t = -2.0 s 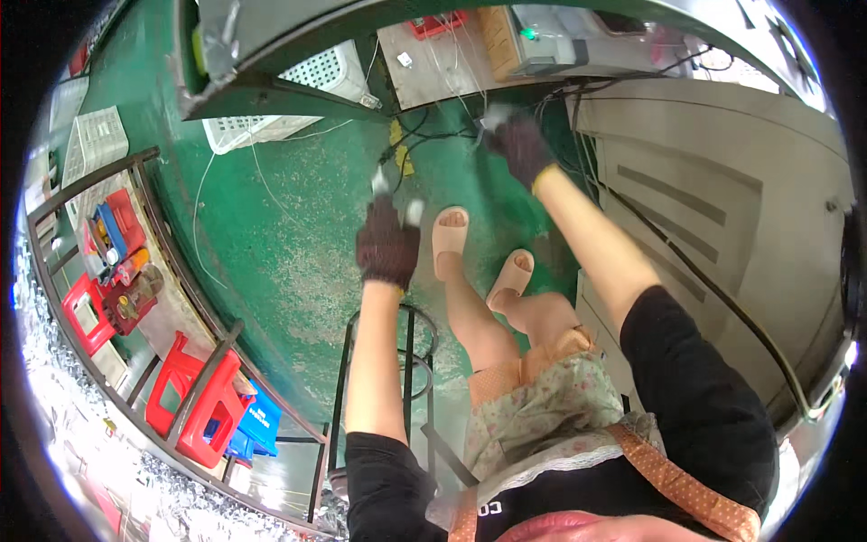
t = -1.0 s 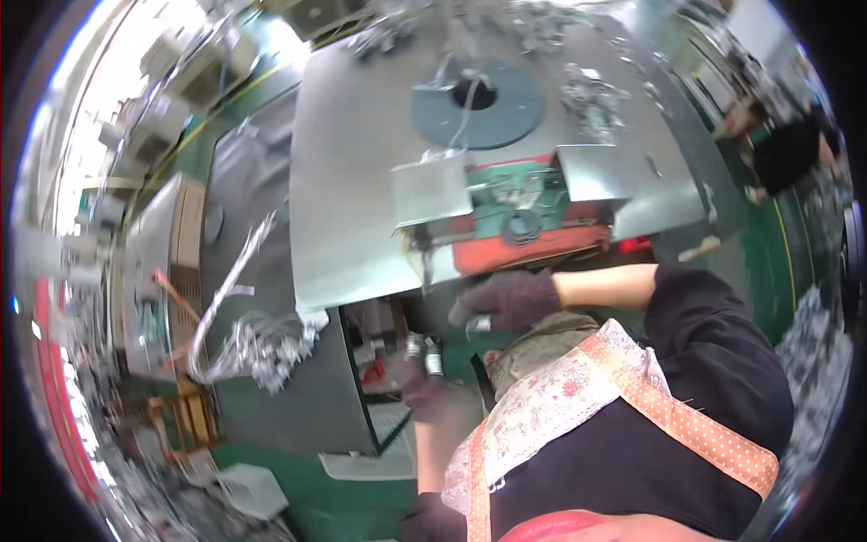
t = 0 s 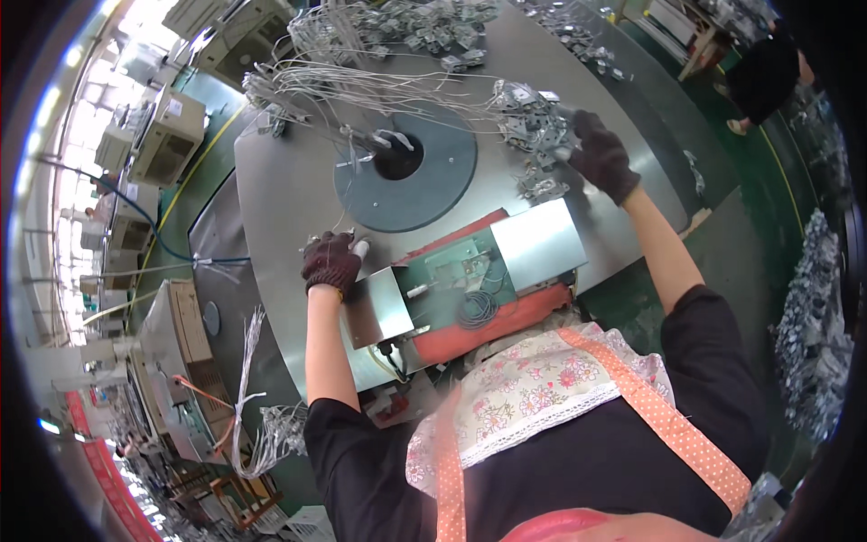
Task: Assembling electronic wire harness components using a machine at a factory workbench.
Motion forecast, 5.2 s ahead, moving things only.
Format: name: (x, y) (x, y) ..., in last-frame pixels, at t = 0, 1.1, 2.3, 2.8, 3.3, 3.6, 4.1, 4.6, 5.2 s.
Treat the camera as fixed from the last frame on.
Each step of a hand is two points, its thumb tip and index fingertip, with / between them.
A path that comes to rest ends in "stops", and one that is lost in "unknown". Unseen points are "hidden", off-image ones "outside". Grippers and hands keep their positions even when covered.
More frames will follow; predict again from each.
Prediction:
metal thermostat with capillary wire: hidden hidden hidden hidden hidden (374, 235) (371, 238) (369, 235) (369, 257)
metal thermostat with capillary wire: hidden (595, 77) (603, 123) (574, 228) (471, 200) (457, 213) (465, 259) (449, 267) (455, 266)
left hand: (365, 244)/(350, 240) (373, 243)/(360, 230) (376, 245)/(363, 235) (376, 240)/(364, 227) (375, 237)/(366, 229) (382, 237)/(374, 232) (381, 242)/(376, 241) (381, 242)/(374, 237) (469, 277)/(466, 250)
right hand: (562, 150)/(568, 114) (607, 107)/(612, 91) (619, 138)/(590, 121) (564, 241)/(554, 185) (471, 193)/(451, 191) (462, 204)/(438, 191) (464, 279)/(456, 247) (473, 270)/(456, 257) (469, 294)/(442, 245)

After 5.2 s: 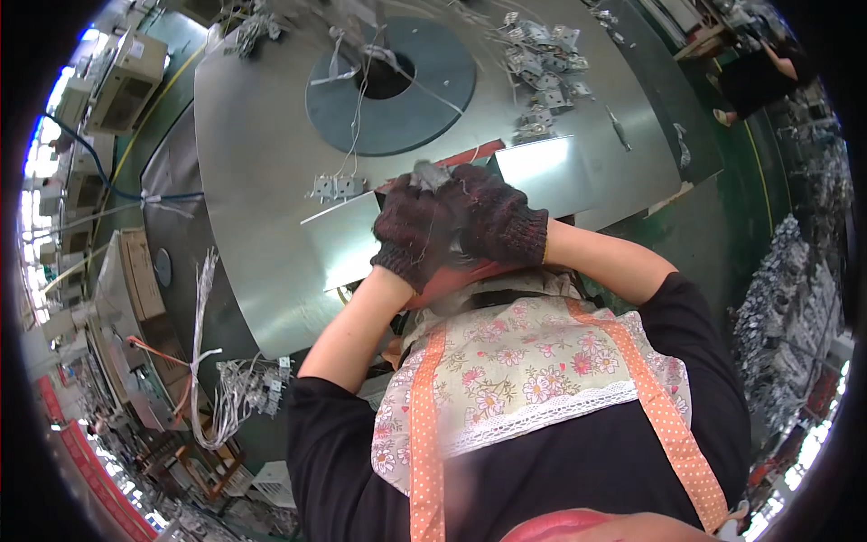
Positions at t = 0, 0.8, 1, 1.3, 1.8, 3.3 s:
metal thermostat with capillary wire: (534, 125) (534, 125) (533, 119) (537, 107) (614, 126) (561, 122)
left hand: (454, 214)/(453, 185) (449, 217)/(434, 178) stops
right hand: (453, 233)/(429, 176) (539, 129)/(532, 95) (528, 128)/(531, 90) (540, 118)/(543, 82) (610, 134)/(599, 93) (568, 142)/(512, 79)

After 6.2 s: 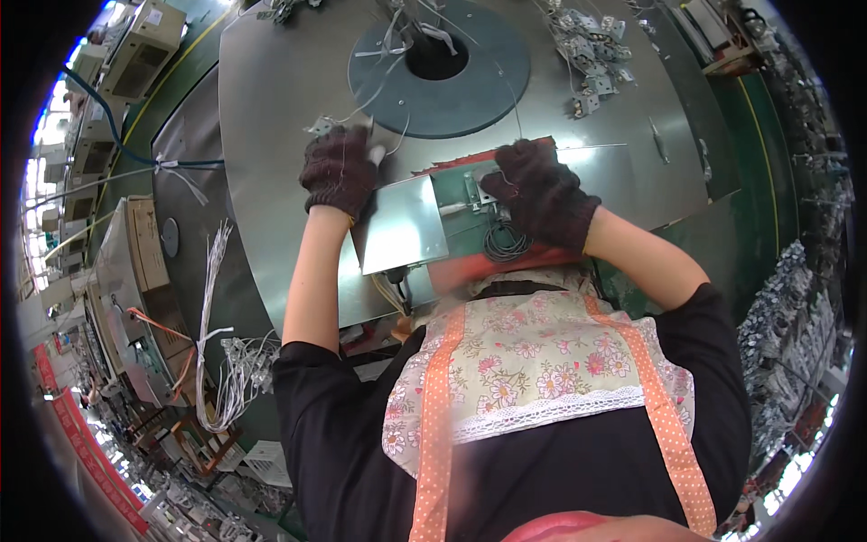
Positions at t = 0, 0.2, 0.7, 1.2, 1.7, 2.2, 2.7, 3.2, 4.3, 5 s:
metal thermostat with capillary wire: (325, 130) (347, 152) stops
metal thermostat with capillary wire: (363, 152) (358, 176) stops
metal thermostat with capillary wire: (480, 191) (480, 191) (508, 189) (497, 191) stops
metal thermostat with capillary wire: hidden hidden hidden hidden (615, 65) (747, 104) (653, 94) (668, 64) (617, 141) (649, 148)
left hand: (370, 157)/(360, 144) (433, 166)/(423, 146) (493, 206)/(493, 175) (498, 210)/(482, 173) stops
right hand: (504, 197)/(489, 182) (499, 202)/(481, 164) (519, 187)/(495, 153) (617, 65)/(627, 40) (624, 77)/(612, 60) (754, 109)/(744, 79) (642, 101)/(636, 80) (643, 72)/(653, 49) (643, 121)/(587, 94) (658, 183)/(623, 86)

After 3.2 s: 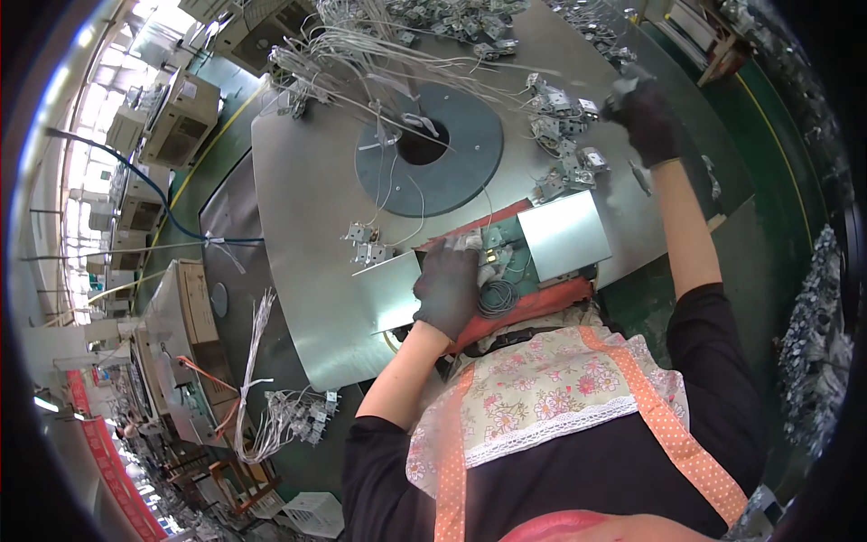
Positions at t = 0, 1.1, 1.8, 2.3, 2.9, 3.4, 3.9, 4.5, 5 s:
metal thermostat with capillary wire: (480, 255) (482, 256) (482, 256) (487, 250) (463, 219) (369, 238) (357, 244) (364, 261) (364, 261)
metal thermostat with capillary wire: (623, 92) (539, 198) (559, 198) (573, 191) (673, 153) (480, 262) (465, 258) (473, 259) (479, 260)
left hand: (488, 265)/(474, 237) (485, 268)/(471, 237) (488, 269)/(473, 239) (492, 264)/(481, 240) (483, 230)/(483, 204) (385, 232)/(374, 228) (386, 228)/(372, 217) (481, 270)/(481, 244) (486, 272)/(469, 239)
right hand: (604, 109)/(605, 82) (551, 174)/(509, 164) (565, 228)/(531, 148) (615, 222)/(555, 150) (704, 167)/(657, 127) (502, 261)/(477, 248) (486, 263)/(473, 248) (486, 285)/(459, 237) (572, 181)/(573, 162)

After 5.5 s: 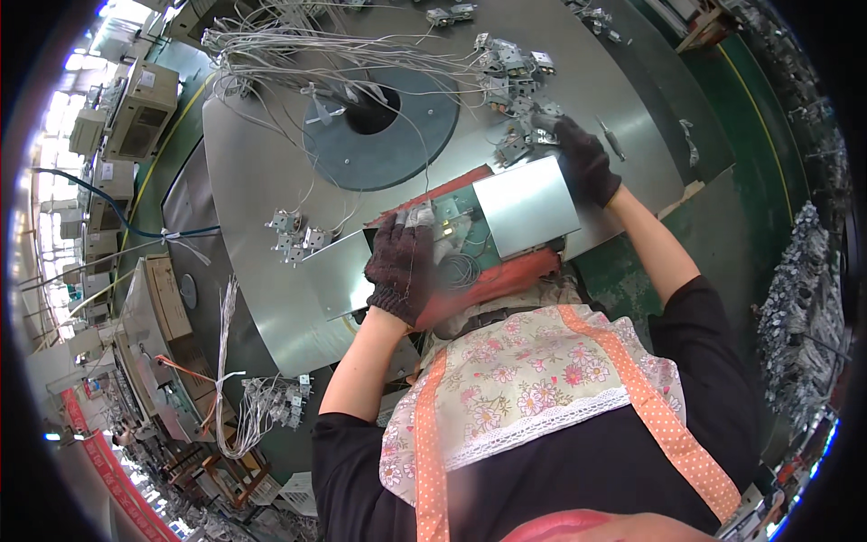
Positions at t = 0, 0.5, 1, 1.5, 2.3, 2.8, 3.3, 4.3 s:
metal thermostat with capillary wire: (545, 122) (568, 62) (592, 136) (671, 260) (481, 188) (486, 181) (480, 181) (467, 199)
right hand: (547, 155)/(544, 119) (578, 96)/(573, 67) (584, 144)/(578, 110) (650, 240)/(574, 196) (473, 200)/(452, 160) (515, 195)/(466, 143) (480, 197)/(458, 145) (510, 214)/(448, 152)

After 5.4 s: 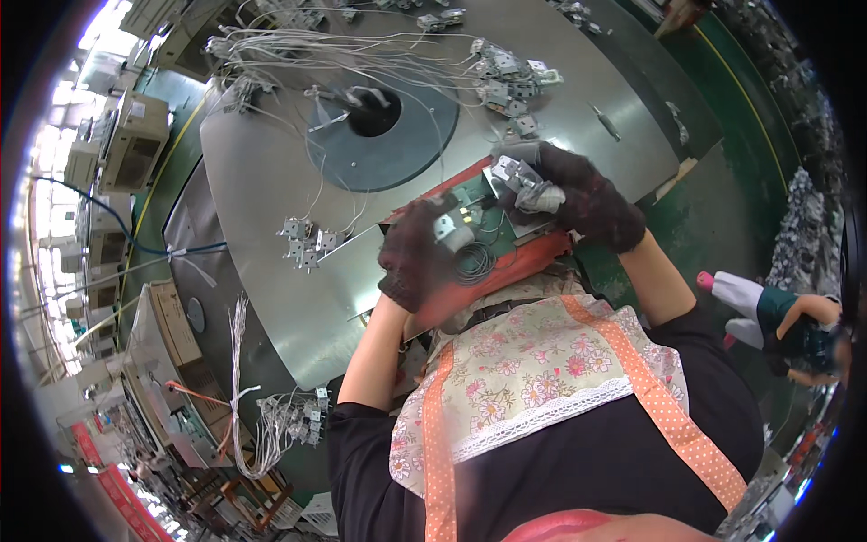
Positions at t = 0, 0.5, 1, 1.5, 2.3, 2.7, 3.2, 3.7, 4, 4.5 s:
metal thermostat with capillary wire: (443, 226) (352, 208) (362, 208) (385, 211) stops
metal thermostat with capillary wire: (519, 180) (447, 220) (438, 224) (443, 224) (450, 224) stops
metal thermostat with capillary wire: (547, 76) (547, 76) (547, 76) (547, 76) (571, 51) (528, 76) (574, 98) (529, 144) (497, 129) (526, 120)
left hand: (466, 232)/(446, 203) (352, 209)/(345, 200) (366, 208)/(359, 194) (441, 242)/(442, 220) (459, 239)/(433, 205) (457, 235)/(437, 199) unknown
right hand: (520, 206)/(504, 154) (473, 226)/(450, 212) (463, 230)/(444, 218) (454, 253)/(432, 203) (581, 81)/(573, 55) (510, 97)/(526, 84) (561, 112)/(544, 89) (553, 142)/(503, 101) (535, 117)/(472, 97) (538, 142)/(509, 104)

